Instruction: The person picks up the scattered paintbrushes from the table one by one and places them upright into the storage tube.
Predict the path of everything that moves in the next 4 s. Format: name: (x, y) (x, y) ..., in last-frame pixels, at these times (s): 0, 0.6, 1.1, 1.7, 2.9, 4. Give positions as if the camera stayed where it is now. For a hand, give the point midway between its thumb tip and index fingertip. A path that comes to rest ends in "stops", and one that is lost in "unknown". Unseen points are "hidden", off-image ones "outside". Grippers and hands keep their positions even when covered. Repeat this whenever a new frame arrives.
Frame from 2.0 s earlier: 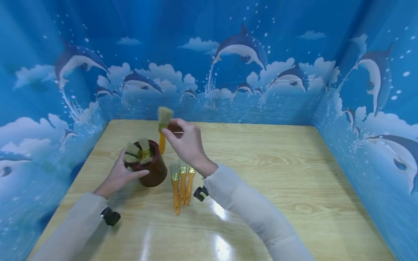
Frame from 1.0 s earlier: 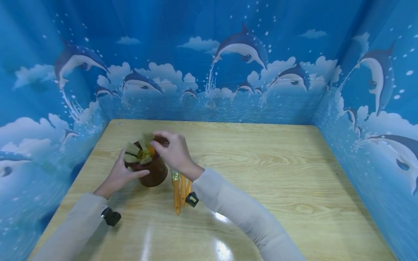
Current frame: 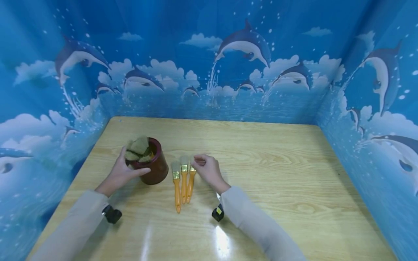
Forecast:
orange-handled paintbrush: (191, 179) (192, 179) (196, 178) (199, 177) (192, 147) (161, 131)
right hand: (192, 160) (192, 166) (194, 168) (195, 173) (188, 143) (157, 129)

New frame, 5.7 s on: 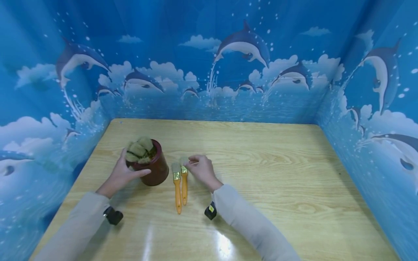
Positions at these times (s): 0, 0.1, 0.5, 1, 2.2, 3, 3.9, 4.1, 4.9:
orange-handled paintbrush: (184, 181) (184, 181) (185, 181) (188, 180) (193, 176) (188, 157) (165, 131) (160, 132) (153, 146)
right hand: (186, 161) (186, 162) (184, 168) (185, 175) (190, 169) (186, 150) (164, 126) (159, 126) (154, 137)

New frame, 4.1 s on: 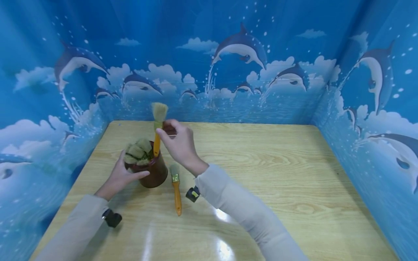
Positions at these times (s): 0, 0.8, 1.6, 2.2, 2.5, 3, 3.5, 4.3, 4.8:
orange-handled paintbrush: (158, 133) (152, 147) (148, 150) hidden hidden hidden hidden hidden hidden
orange-handled paintbrush: (177, 189) (177, 189) (177, 189) (176, 190) (178, 189) (183, 187) (189, 182) (176, 153) (161, 139)
right hand: (157, 127) (152, 139) (174, 167) (174, 177) (176, 181) (179, 182) (184, 175) (173, 145) (160, 136)

